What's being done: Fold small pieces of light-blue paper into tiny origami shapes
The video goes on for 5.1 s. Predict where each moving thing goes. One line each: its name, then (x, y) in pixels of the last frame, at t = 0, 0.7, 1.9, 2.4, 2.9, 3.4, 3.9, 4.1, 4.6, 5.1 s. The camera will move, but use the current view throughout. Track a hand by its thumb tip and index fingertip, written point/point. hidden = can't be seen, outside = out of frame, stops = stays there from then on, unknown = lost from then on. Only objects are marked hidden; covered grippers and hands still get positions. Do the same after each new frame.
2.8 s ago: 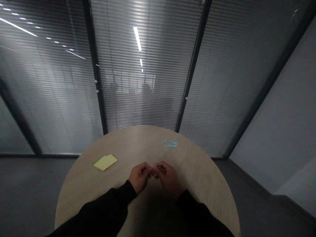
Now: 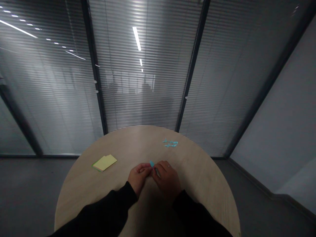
right hand: (155, 168)/(154, 173) (154, 168)/(150, 167) (154, 168)/(153, 168) (154, 169)/(153, 170) (153, 169)/(153, 167) (153, 170)/(153, 169) stops

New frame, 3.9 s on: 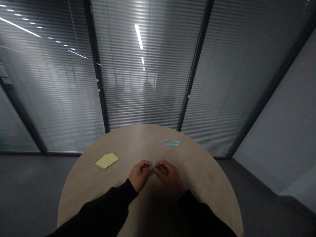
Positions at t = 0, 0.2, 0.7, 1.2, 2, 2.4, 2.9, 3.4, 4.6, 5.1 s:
right hand: (155, 169)/(155, 168) (155, 168)/(155, 167) (155, 165)/(154, 168) (155, 166)/(156, 169) (156, 165)/(156, 168) (154, 168)/(155, 167) (152, 170)/(153, 174) (151, 173)/(155, 177) (158, 169)/(155, 163) (157, 168)/(157, 168)

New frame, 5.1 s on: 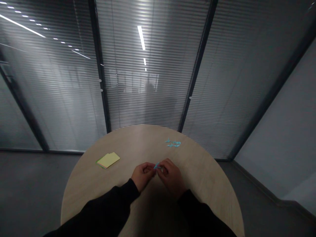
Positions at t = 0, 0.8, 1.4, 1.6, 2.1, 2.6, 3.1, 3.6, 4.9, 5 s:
left hand: (158, 171)/(156, 168) (155, 165)/(154, 163) (156, 166)/(154, 165) (157, 167)/(155, 165) (155, 166)/(155, 166) (154, 167)/(155, 164) (156, 165)/(153, 163) (156, 167)/(154, 161) (154, 164)/(154, 166) (155, 163)/(155, 167)

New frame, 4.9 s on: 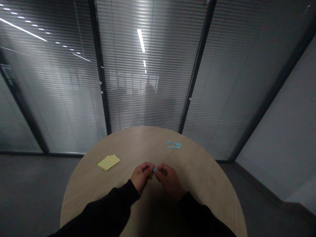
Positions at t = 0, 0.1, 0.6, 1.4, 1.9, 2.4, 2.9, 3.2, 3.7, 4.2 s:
right hand: (154, 170)/(157, 175) (155, 169)/(157, 174) (157, 168)/(157, 171) (157, 168)/(158, 165) (158, 168)/(157, 168) (157, 172)/(156, 172) (158, 172)/(158, 174) (156, 172)/(157, 172) stops

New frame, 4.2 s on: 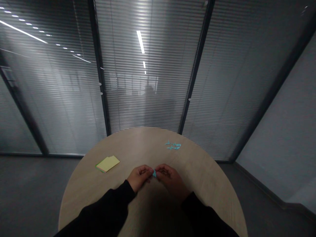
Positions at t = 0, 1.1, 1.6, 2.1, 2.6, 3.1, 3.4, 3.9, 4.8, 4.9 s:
light-blue folded paper: (155, 174) (154, 169) stops

